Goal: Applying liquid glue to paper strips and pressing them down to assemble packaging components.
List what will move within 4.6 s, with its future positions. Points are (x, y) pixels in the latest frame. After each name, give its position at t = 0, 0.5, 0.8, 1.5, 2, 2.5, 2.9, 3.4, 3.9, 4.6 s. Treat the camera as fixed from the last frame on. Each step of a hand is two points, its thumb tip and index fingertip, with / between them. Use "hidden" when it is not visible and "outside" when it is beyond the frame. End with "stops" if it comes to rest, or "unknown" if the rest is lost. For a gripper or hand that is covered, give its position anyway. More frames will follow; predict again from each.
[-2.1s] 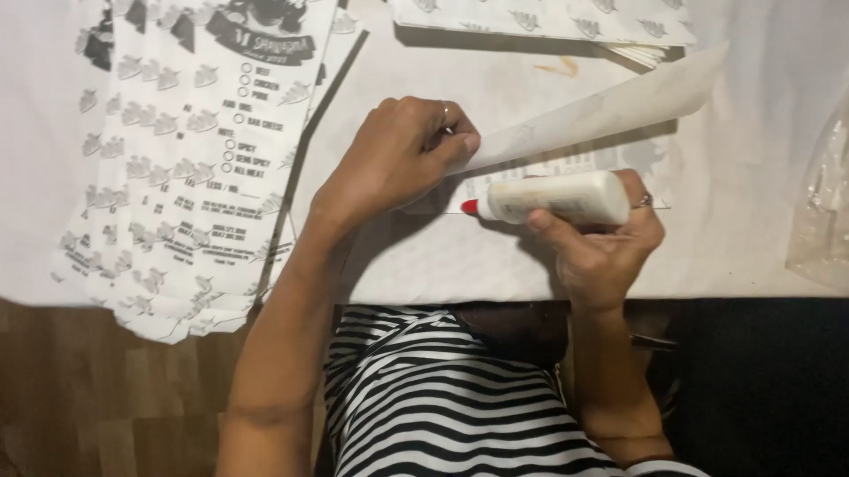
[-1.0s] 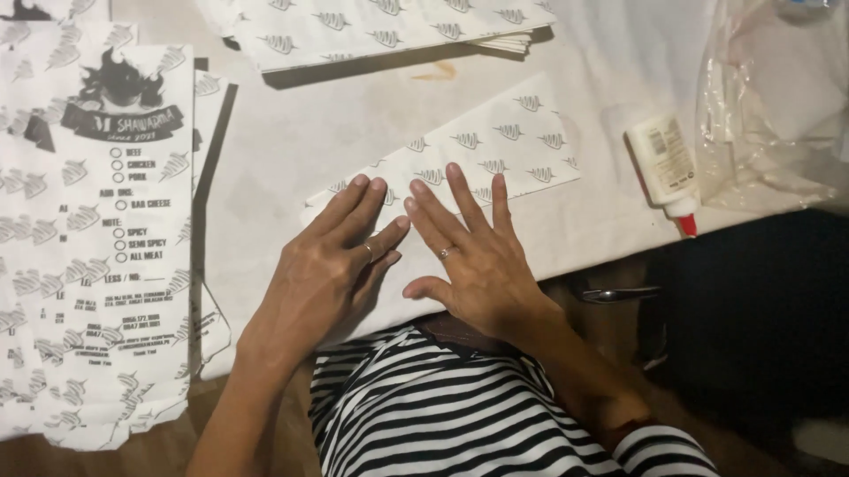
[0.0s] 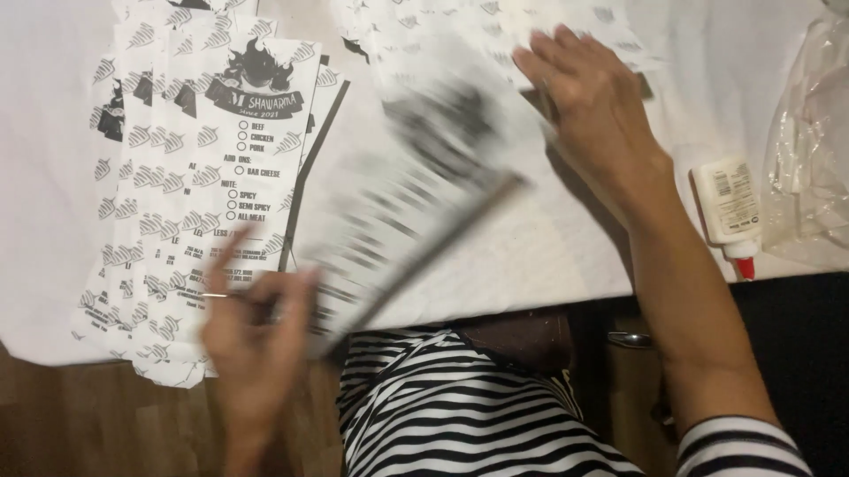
white glue bottle with red tip: (728, 212) (724, 199) (735, 218) (641, 208) (746, 206) (605, 206) (467, 214) (737, 196) (726, 200) (726, 200)
printed paper shawarma wrapper: (405, 212) (203, 176) stops
printed paper shawarma wrapper: (491, 46) (517, 176) (521, 178) (541, 169) (542, 170) (537, 164) (531, 155) (514, 179) (527, 176) (519, 180)
left hand: (312, 273)/(249, 228) (309, 206)/(293, 183) (464, 222)/(466, 184) (434, 198)/(435, 197) (448, 188)/(437, 193) (440, 175)/(442, 186) (431, 168)/(430, 179) (461, 258)/(465, 212) (465, 250)/(473, 221) (464, 250)/(470, 219)
right hand: (530, 89)/(518, 52) (718, 204)/(770, 166) (725, 209)/(751, 204) (619, 217)/(652, 203) (719, 207)/(774, 213) (596, 216)/(632, 199) (461, 237)/(495, 208) (739, 185)/(746, 181) (468, 277)/(486, 197) (614, 242)/(639, 206)

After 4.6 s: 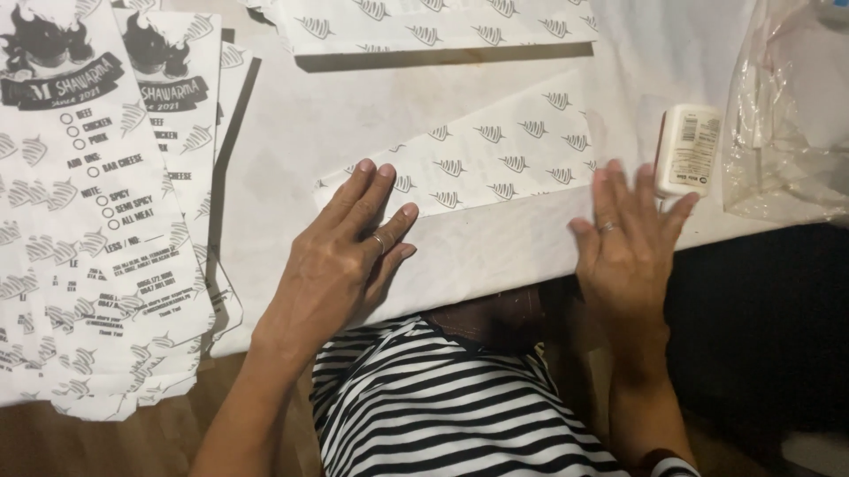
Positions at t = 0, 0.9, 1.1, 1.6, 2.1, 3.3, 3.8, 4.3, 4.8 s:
white glue bottle with red tip: (687, 155) (687, 155) (687, 155) (687, 155) (688, 161) (717, 172) (570, 180) (417, 200) (692, 172)
printed paper shawarma wrapper: (464, 159) (458, 163) (451, 199) (139, 165) (140, 205) stops
printed paper shawarma wrapper: (440, 24) (440, 24) (435, 6) (460, 157) (467, 155) (492, 150) (486, 140) (476, 127) (460, 162)
left hand: (412, 242)/(415, 207) (485, 276)/(447, 187) (477, 319)/(478, 217) (89, 212)/(33, 191) (413, 213)/(413, 170) (391, 175)/(379, 181) (377, 159)/(377, 177) (368, 162)/(366, 180) (404, 250)/(413, 209)
right hand: (577, 215)/(599, 175) (562, 136)/(582, 81) (502, 69)/outside (494, 197)/(482, 154) (665, 168)/(692, 148) (708, 164)/(759, 168) (567, 188)/(606, 175) (414, 215)/(442, 182) (705, 155)/(743, 129)

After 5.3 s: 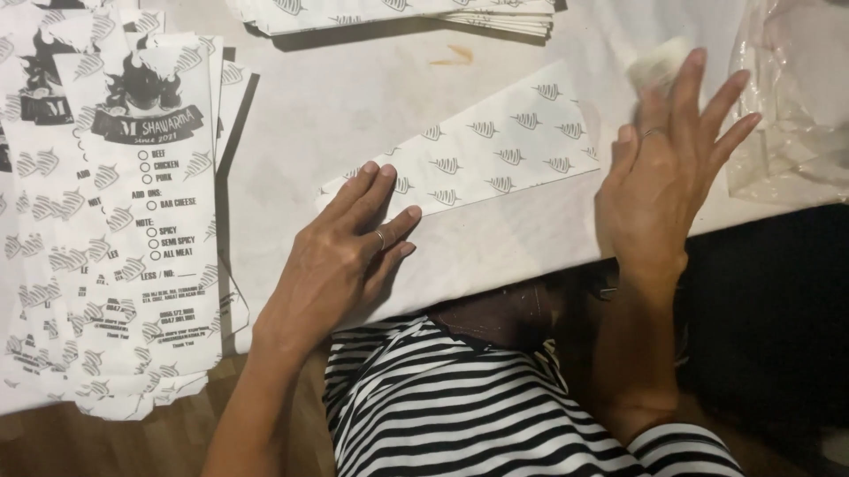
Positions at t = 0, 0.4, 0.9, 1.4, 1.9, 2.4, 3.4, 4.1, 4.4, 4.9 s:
white glue bottle with red tip: (659, 73) (687, 116) (687, 116) (687, 116) (677, 101) (724, 114) (699, 126) (464, 187) (420, 199) (682, 139)
printed paper shawarma wrapper: (471, 156) (469, 155) (449, 206) (164, 188) (151, 211) stops
printed paper shawarma wrapper: (398, 11) (398, 11) (398, 11) (383, 1) (445, 154) (458, 149) (477, 136) (447, 122) (447, 126) (421, 179)
left hand: (410, 240)/(416, 208) (410, 242)/(415, 211) (463, 310)/(444, 231) (115, 242)/(45, 221) (395, 207)/(402, 163) (390, 202)/(396, 192) (384, 173)/(373, 179) (366, 155)/(369, 166) (368, 164)/(378, 172) (379, 236)/(396, 213)
right hand: (630, 129)/(647, 81) (464, 267)/(482, 187) (535, 143)/(549, 87) (449, 17)/(423, 3) (666, 121)/(689, 93) (688, 129)/(727, 103) (675, 123)/(738, 99) (448, 203)/(490, 154) (409, 222)/(426, 182) (708, 128)/(736, 85)

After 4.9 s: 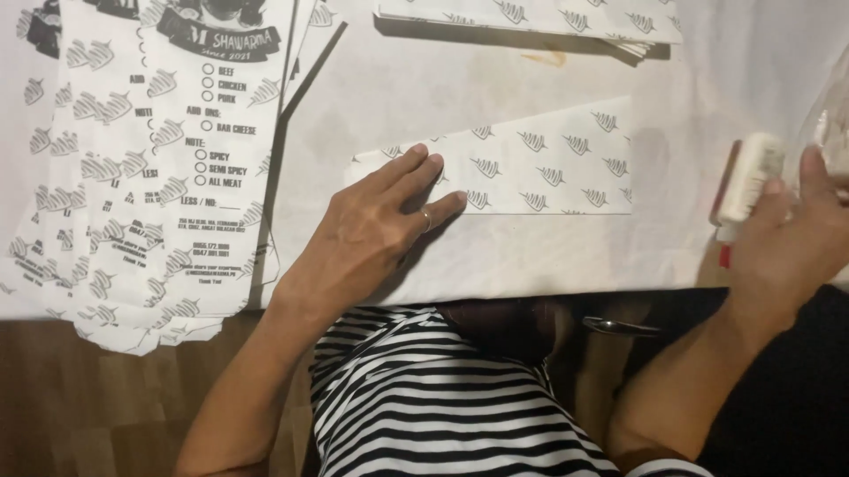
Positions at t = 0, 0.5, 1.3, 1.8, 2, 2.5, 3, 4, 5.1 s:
white glue bottle with red tip: (746, 189) (754, 194) (754, 194) (754, 194) (746, 191) (795, 216) (659, 221) (584, 212) (764, 193)
printed paper shawarma wrapper: (501, 170) (512, 163) (482, 276) (218, 144) (249, 125) stops
printed paper shawarma wrapper: (528, 17) (528, 17) outside (540, 168) (543, 168) (558, 167) (570, 168) (559, 154) (537, 165)
left hand: (436, 217)/(462, 198) (409, 247)/(432, 199) (452, 285)/(495, 269) (188, 150)/(145, 119) (410, 171)/(400, 153) (474, 208)/(485, 193) (465, 180)/(450, 181) (455, 153)/(455, 160) (470, 234)/(486, 216)
right hand: (775, 185)/(816, 150) (570, 255)/(615, 188) (546, 48)/outside (619, 198)/(640, 160) (724, 209)/(778, 203) (825, 224)/outside (631, 220)/(679, 206) (564, 221)/(606, 200) (606, 197)/(626, 161)

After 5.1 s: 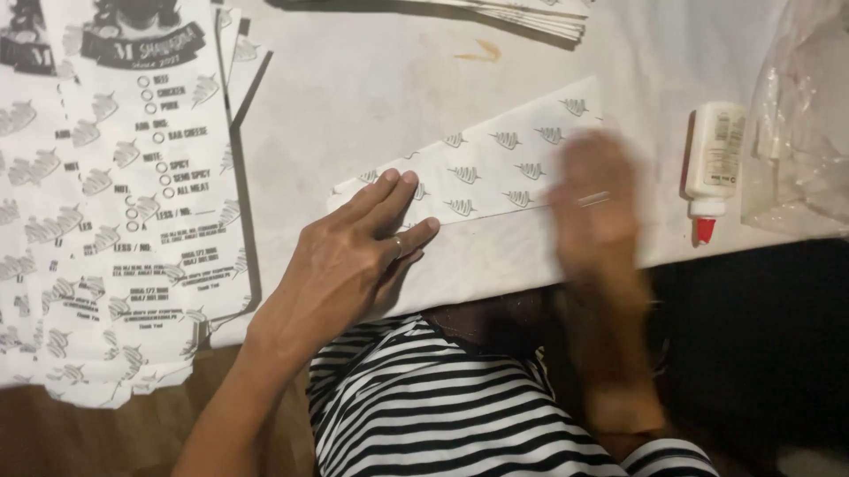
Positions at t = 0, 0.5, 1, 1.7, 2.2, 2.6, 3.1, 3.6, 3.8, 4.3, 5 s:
white glue bottle with red tip: (714, 164) (714, 164) (714, 164) (714, 164) (706, 158) (731, 157) (640, 207) (715, 179) (750, 183) (635, 178) (459, 204)
printed paper shawarma wrapper: (480, 166) (481, 163) (478, 168) (230, 156) (121, 185) stops
printed paper shawarma wrapper: hidden hidden hidden outside (488, 146) (487, 155) (488, 156) (501, 157) (504, 154) (507, 150) (494, 126)
left hand: (420, 245)/(436, 224) (412, 253)/(434, 218) (461, 277)/(431, 203) (150, 217)/(110, 192) (423, 221)/(416, 184) (419, 215)/(419, 200) (406, 199)/(403, 186) (398, 188)/(386, 187) (396, 186)/(387, 184) (392, 172)/(384, 184) (377, 175)/(383, 187)
right hand: (560, 187)/(572, 148) (571, 236)/(596, 170) (581, 221)/(596, 168) (510, 6)/(503, 25) (682, 146)/(703, 128) (718, 167)/(751, 156) (627, 221)/(681, 195) (697, 172)/(760, 173) (738, 174)/(797, 179) (627, 184)/(669, 175) (464, 226)/(485, 180)

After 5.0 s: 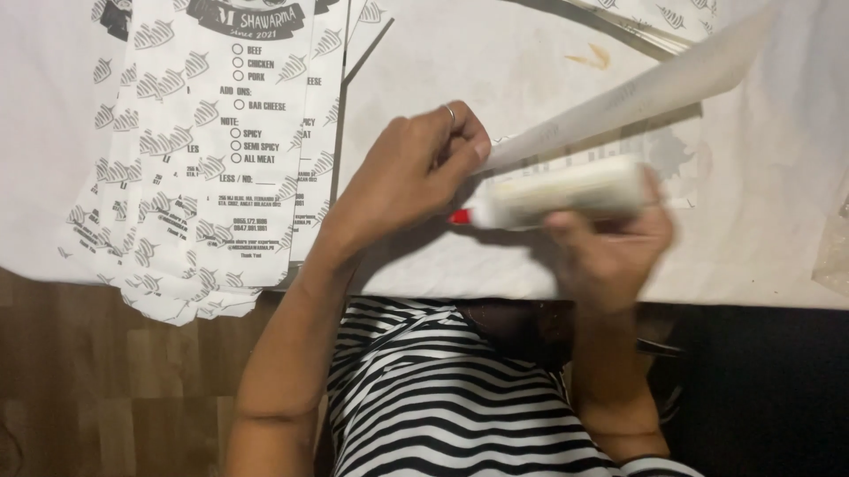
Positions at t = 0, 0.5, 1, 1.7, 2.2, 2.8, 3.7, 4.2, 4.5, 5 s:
white glue bottle with red tip: (554, 193) (809, 209) (820, 230) (820, 230) (820, 230) (803, 234) (687, 216) (840, 225) (794, 209) outside
printed paper shawarma wrapper: (597, 126) (568, 162) (568, 166) (518, 241) (245, 123) stops
printed paper shawarma wrapper: hidden hidden hidden outside (558, 163) (570, 170) (604, 167) (594, 162) stops
left hand: (484, 149)/(483, 163) (505, 244)/(517, 203) (425, 263)/(422, 194) (450, 271)/(449, 205) (312, 143)/(300, 128) (503, 200)/(520, 192) (513, 176)/(497, 180) (501, 160)/(487, 168) stops
right hand: (554, 216)/(580, 177) (811, 216)/outside (667, 246)/(725, 182) (625, 3)/outside (581, 182)/(579, 164) (778, 222)/(810, 223) (667, 220)/(718, 215) (837, 222)/outside (794, 206)/(835, 222) outside

